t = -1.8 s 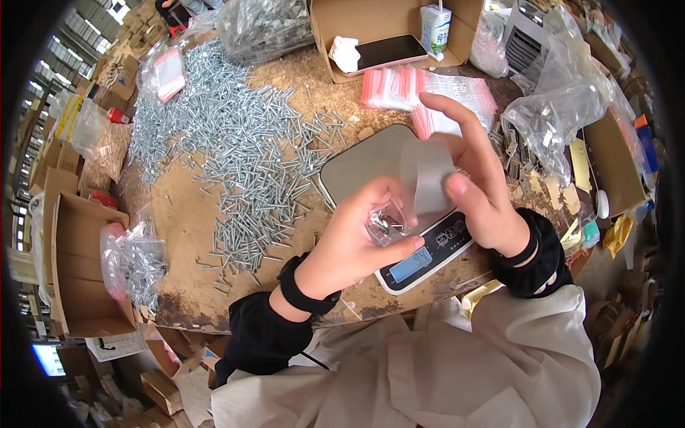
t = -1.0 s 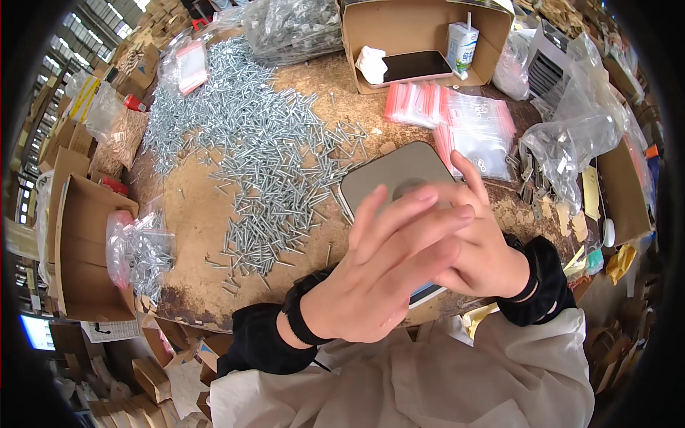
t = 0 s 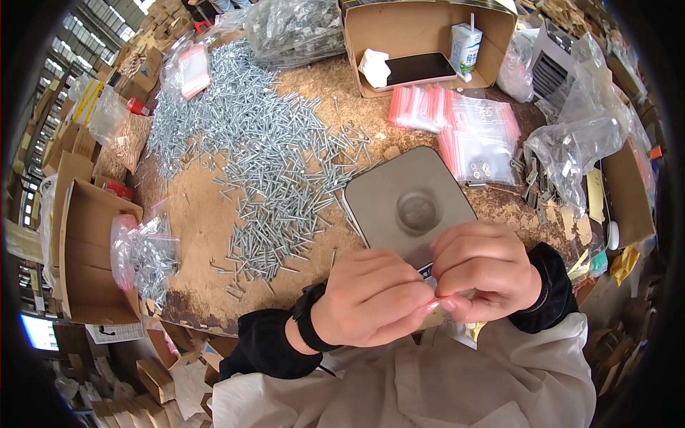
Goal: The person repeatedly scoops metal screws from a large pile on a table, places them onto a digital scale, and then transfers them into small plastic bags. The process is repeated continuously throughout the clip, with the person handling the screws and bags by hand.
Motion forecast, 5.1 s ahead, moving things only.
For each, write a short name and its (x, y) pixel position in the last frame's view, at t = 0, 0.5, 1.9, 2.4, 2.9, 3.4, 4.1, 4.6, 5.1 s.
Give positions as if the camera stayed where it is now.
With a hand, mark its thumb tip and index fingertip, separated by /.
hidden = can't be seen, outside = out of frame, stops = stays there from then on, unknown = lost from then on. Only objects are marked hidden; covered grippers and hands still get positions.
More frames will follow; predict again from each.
small red-striped zip bag: (433, 291) (422, 271) hidden hidden hidden hidden hidden hidden hidden
handful of silver screws: hidden hidden hidden hidden hidden (265, 178) (262, 183) (258, 179) (397, 184)
left hand: (431, 300)/(426, 292) (395, 260)/(387, 261) (288, 277)/(245, 205) (300, 233)/(285, 190) (298, 198)/(283, 174) (296, 181)/(276, 175) (293, 182)/(271, 185) (274, 168)/(263, 176) (421, 173)/(397, 179)
right hand: (433, 297)/(441, 289) (444, 282)/(464, 272) (434, 251)/(457, 252) (430, 267)/(456, 261) (430, 253)/(452, 249) (431, 240)/(448, 236) (441, 223)/(458, 224) (450, 210)/(466, 213) (449, 204)/(466, 207)

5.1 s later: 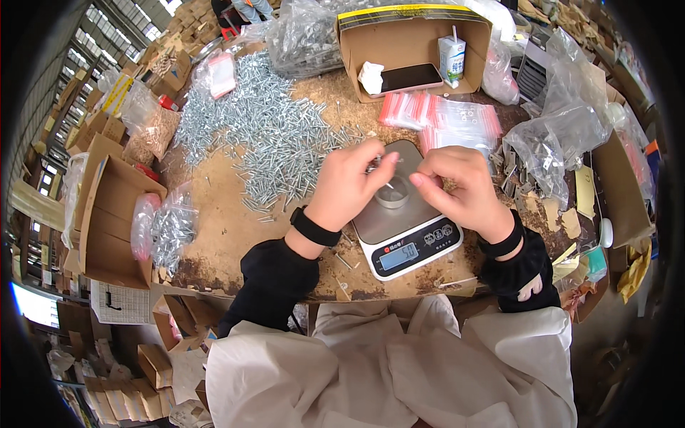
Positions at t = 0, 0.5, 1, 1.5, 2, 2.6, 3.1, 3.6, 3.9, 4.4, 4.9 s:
small red-striped zip bag: hidden hidden (450, 149) (450, 149) (450, 149) (450, 149) (450, 149) (450, 149) (453, 150) (397, 181) (390, 186)
handful of silver screws: (377, 167) (391, 185) stops
left hand: (394, 157)/(376, 162) (355, 131)/(352, 148) (270, 115)/(274, 137) (318, 132)/(309, 148) (322, 180)/(316, 172) (319, 143)/(317, 143) (371, 156)/(374, 149) (281, 119)/(280, 119) (276, 124)/(275, 124) (382, 202)/(380, 179) (390, 223)/(375, 214)
right hand: (413, 177)/(429, 181) (428, 153)/(438, 156) (465, 148)/(478, 149) (467, 150)/(477, 149) (460, 150)/(472, 150) (459, 151)/(472, 151) (458, 152)/(470, 152) (467, 151)/(477, 148) (467, 141)/(476, 139) (422, 171)/(435, 172) (413, 201)/(403, 180)

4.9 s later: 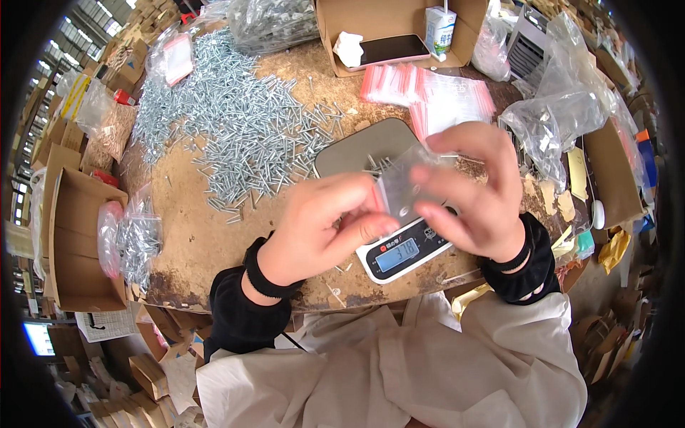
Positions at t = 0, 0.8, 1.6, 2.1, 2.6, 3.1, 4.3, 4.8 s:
small red-striped zip bag: (405, 186) (375, 221) (299, 192) (287, 203) (285, 192) (296, 187) (347, 219) (343, 211)
small flat metal plates: hidden hidden hidden hidden hidden (528, 146) hidden (393, 180)
left hand: (392, 223)/(373, 214) (368, 209)/(350, 212) (355, 190)/(345, 164) (367, 190)/(361, 168) (361, 174)/(352, 157) (360, 174)/(351, 157) (353, 188)/(354, 163) (366, 196)/(354, 164)
right hand: (422, 197)/(415, 175) (404, 243)/(405, 238) (531, 152)/(523, 145) (526, 145)/(520, 126) (529, 147)/(531, 140) (530, 143)/(531, 140) (385, 247)/(379, 243) (389, 237)/(368, 214)

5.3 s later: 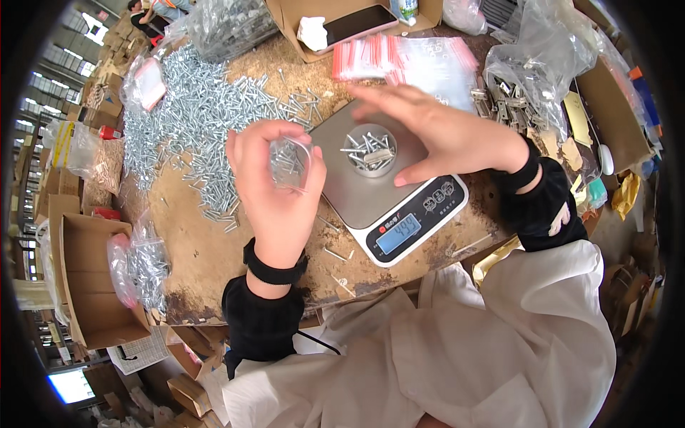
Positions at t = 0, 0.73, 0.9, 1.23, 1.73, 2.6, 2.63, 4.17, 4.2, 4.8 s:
small clear plastic cup: (370, 150) (370, 141) (370, 143) (374, 156) (377, 155) (397, 195) (398, 195) (375, 144) stops
small red-striped zip bag: (289, 164) (300, 162) (289, 163) (281, 162) (283, 164) (368, 200) (367, 200) (380, 207) (381, 205) (384, 226)
handful of silver screws: (368, 148) (368, 138) (368, 138) (373, 155) (376, 154) (424, 202) (425, 202) (383, 211) stops
left hand: (314, 151)/(300, 135) (319, 156)/(306, 132) (314, 152)/(299, 132) (307, 150)/(290, 132) (310, 151)/(293, 134) (415, 231)/(405, 161) (417, 232)/(408, 161) (361, 199)/(362, 168) (363, 195)/(365, 172) (390, 217)/(384, 212)
right hand: (402, 177)/(349, 88) (391, 164)/(343, 88) (391, 165)/(351, 107) (390, 181)/(359, 129) (390, 188)/(356, 97) (396, 226)/(352, 134) (396, 227)/(353, 136) (389, 202)/(397, 188) (393, 199)/(401, 187) (393, 215)/(407, 206)

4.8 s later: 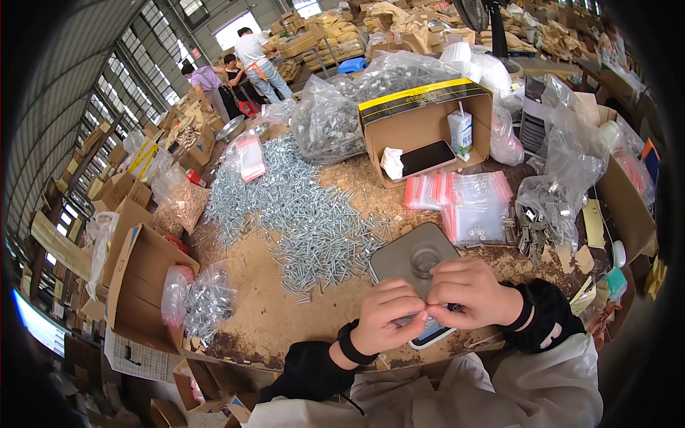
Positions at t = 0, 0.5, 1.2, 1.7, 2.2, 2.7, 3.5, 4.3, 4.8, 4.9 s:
small red-striped zip bag: (422, 316) (425, 298) (429, 317) (410, 302) (203, 289) hidden hidden hidden hidden hidden
handful of silver screws: (425, 306) (426, 306) (415, 308) (407, 309) (204, 292) hidden hidden hidden hidden hidden
handful of silver screws: hidden hidden hidden hidden hidden hidden hidden (323, 259) (319, 247) (315, 242)
left hand: (427, 312)/(423, 307) (413, 295)/(411, 295) (428, 315)/(427, 312) (395, 290)/(391, 292) (190, 280)/(193, 277) (320, 268)/(300, 241) (327, 272)/(317, 238) (330, 274)/(327, 250) (331, 255)/(324, 239) (330, 247)/(320, 232)
right hand: (429, 309)/(438, 304) (440, 299)/(449, 293) (433, 320)/(438, 313) (445, 307)/(452, 303) (435, 297)/(447, 295) (427, 296)/(435, 293) (427, 301)/(434, 296) (432, 291)/(437, 290) (433, 290)/(438, 288) (434, 284)/(438, 282)

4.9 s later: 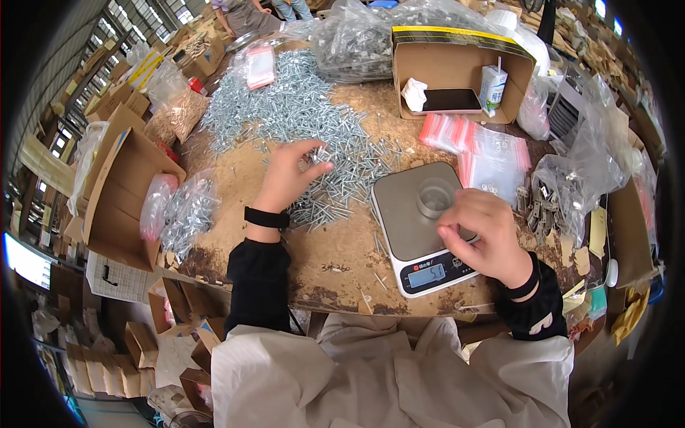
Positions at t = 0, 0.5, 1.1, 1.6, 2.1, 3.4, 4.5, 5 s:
handful of silver screws: (317, 156) (331, 154) (433, 179) (438, 194) stops
left hand: (331, 165)/(323, 147) (351, 154)/(341, 149) (449, 183)/(434, 173) (443, 184)/(440, 176) (346, 130)/(348, 128) (414, 163)/(388, 117) (428, 241)/(435, 228) (427, 188)/(428, 167)
right hand: (443, 227)/(449, 226) (448, 217)/(453, 215) (458, 203)/(462, 199) (460, 202)/(464, 197) (479, 177)/(479, 172) (483, 192)/(484, 166) (458, 236)/(473, 225) (461, 201)/(459, 189)

